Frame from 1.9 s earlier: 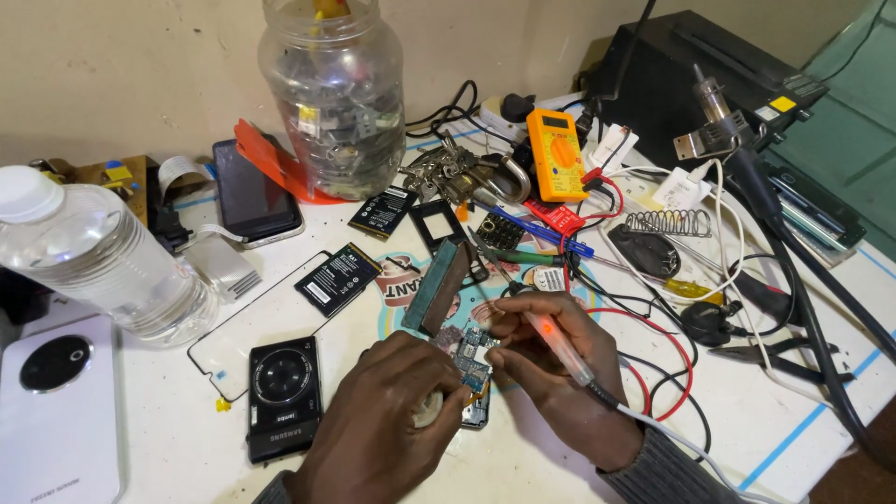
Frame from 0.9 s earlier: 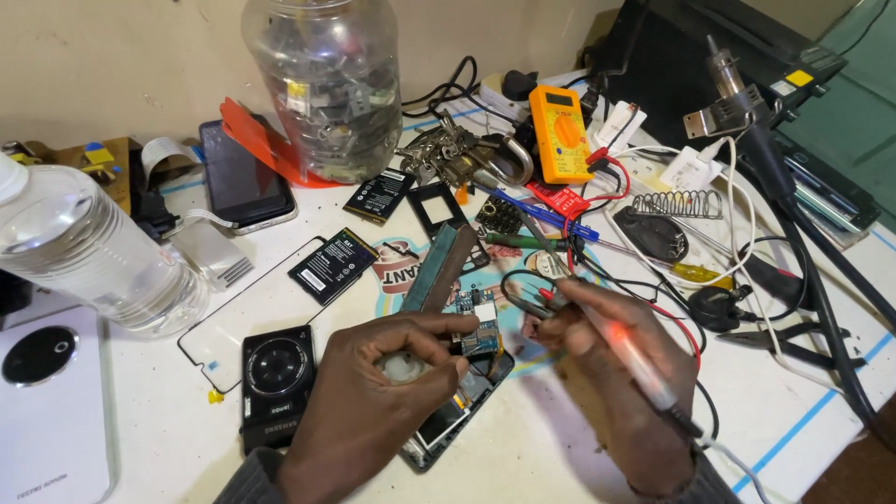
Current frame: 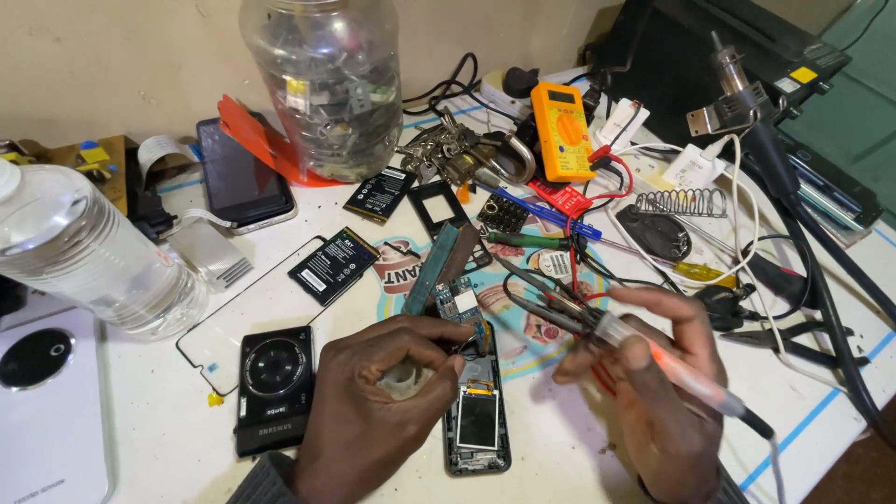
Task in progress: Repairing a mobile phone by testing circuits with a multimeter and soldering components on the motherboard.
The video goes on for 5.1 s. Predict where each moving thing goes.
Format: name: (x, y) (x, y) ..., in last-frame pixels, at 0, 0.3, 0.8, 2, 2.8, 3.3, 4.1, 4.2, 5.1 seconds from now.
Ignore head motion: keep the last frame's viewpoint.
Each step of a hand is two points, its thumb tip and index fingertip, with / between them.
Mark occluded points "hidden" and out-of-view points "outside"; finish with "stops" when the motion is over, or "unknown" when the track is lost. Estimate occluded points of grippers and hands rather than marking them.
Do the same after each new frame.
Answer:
soldering iron with clear handle: (624, 337) (628, 416) (617, 352) (602, 363) stops
small solder wire spool: (399, 377) (404, 369) (396, 339) (400, 342) stops
blue phone circuit board: (461, 311) (461, 299) (452, 270) stops
opened black phone body with small screen: (477, 406) (476, 406) (478, 366) stops
left hand: (463, 358)/(453, 377) (463, 350)/(454, 373) (449, 322)/(449, 347) (456, 322)/(452, 344) (459, 326)/(452, 346) (461, 325)/(454, 346) (460, 326)/(452, 351) stops
right hand: (627, 352)/(613, 293) (640, 430)/(632, 388) (616, 360)/(624, 339) (601, 370)/(609, 349) (591, 374)/(602, 347) (588, 376)/(598, 349) (595, 371)/(605, 346) stops

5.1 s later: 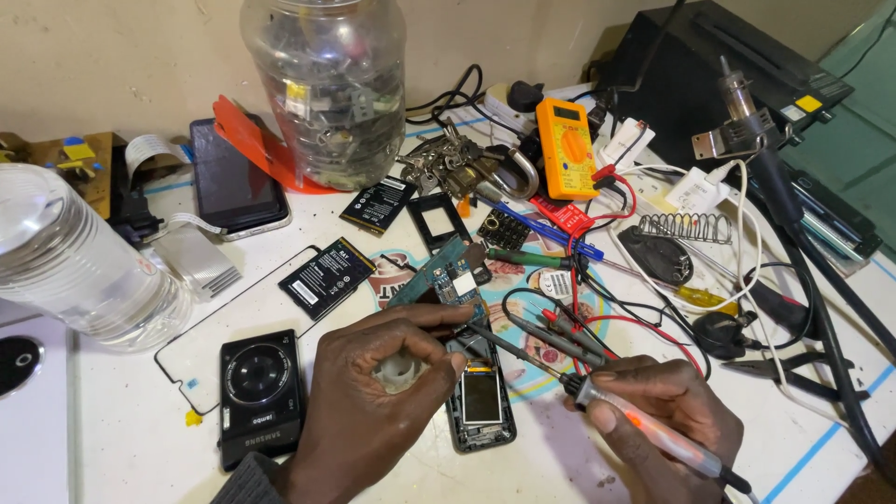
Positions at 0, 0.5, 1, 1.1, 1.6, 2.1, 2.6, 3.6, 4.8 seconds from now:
soldering iron with clear handle: (599, 395) (598, 397) (626, 422) (649, 431) (630, 394) (610, 398) (603, 398) (597, 402) (593, 402)
small solder wire spool: (398, 370) (397, 371) (394, 362) (390, 352) (384, 342) (380, 337) stops
blue phone circuit board: (459, 288) (459, 290) (460, 294) (455, 297) (443, 308) (447, 319) stops
left hand: (461, 352)/(450, 379) (460, 355)/(452, 378) (458, 344)/(451, 365) (455, 336)/(445, 356) (437, 329)/(416, 257) (430, 318)/(431, 290) stops
right hand: (598, 407)/(607, 379) (600, 411)/(611, 384) (627, 423)/(639, 408) (628, 436)/(642, 422) (636, 410)/(644, 379) (614, 415)/(615, 378) (604, 409)/(608, 377) (593, 414)/(601, 380) (592, 415)/(598, 382)

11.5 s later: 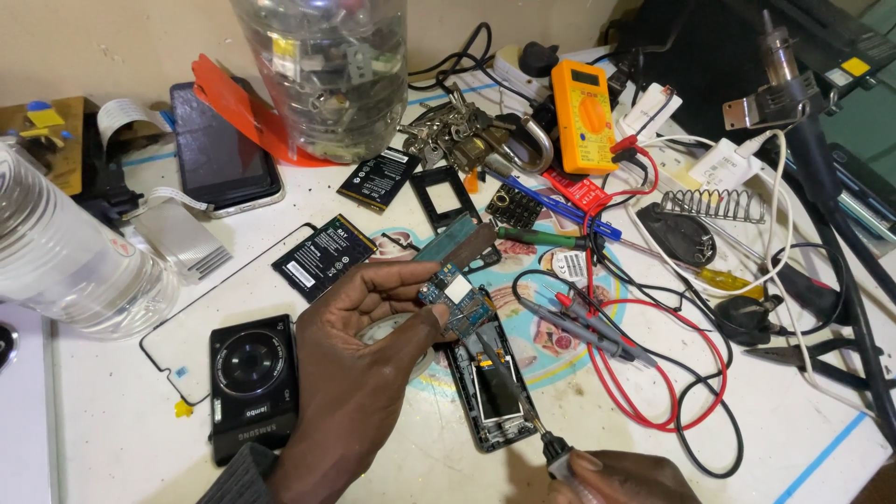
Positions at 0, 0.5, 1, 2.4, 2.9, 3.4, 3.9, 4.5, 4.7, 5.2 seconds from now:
soldering iron with clear handle: hidden (594, 464) (682, 400) (679, 486) (709, 474) (727, 484) (682, 464) (779, 400) (714, 334) (562, 291)
small solder wire spool: (392, 339) (390, 333) hidden hidden hidden hidden hidden (459, 224) (401, 286) (366, 308)
teal and brown sharpening stone: (455, 246) (455, 246) (458, 255) (604, 375) (610, 373) (599, 368) (599, 370) (589, 374) stops
left hand: (445, 308)/(429, 271) (443, 304)/(433, 269) (440, 285)/(439, 277) (539, 315)/(554, 350) (541, 298)/(547, 347) (522, 303)/(533, 335) (529, 285)/(530, 338) (515, 268)/(533, 206) (423, 315)/(453, 254) (396, 332)/(395, 241)

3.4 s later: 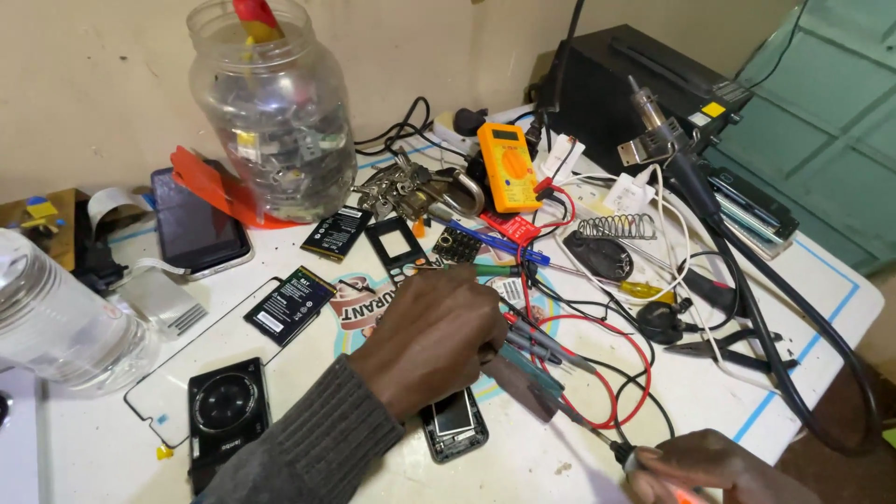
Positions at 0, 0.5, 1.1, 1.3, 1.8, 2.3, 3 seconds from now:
soldering iron with clear handle: (644, 469) (611, 458) (665, 387) (590, 336) (483, 316) (504, 274) (551, 280)
small solder wire spool: hidden hidden (380, 270) (348, 326) (320, 347) (329, 381) (329, 381)
teal and brown sharpening stone: (521, 378) (522, 379) (503, 381) (503, 381) (503, 381) (509, 368) (517, 351)
left hand: (457, 331)/(468, 357) (465, 315)/(467, 360) (432, 300)/(443, 250) (370, 349)/(392, 294) (348, 366)/(343, 289) (237, 255)/(202, 172) (278, 281)/(289, 252)
right hand: outside/(626, 451) (598, 458)/(618, 451) (671, 409)/(650, 362) (545, 319)/(515, 303) (458, 366)/(442, 308) (482, 325)/(468, 282) (508, 323)/(511, 283)

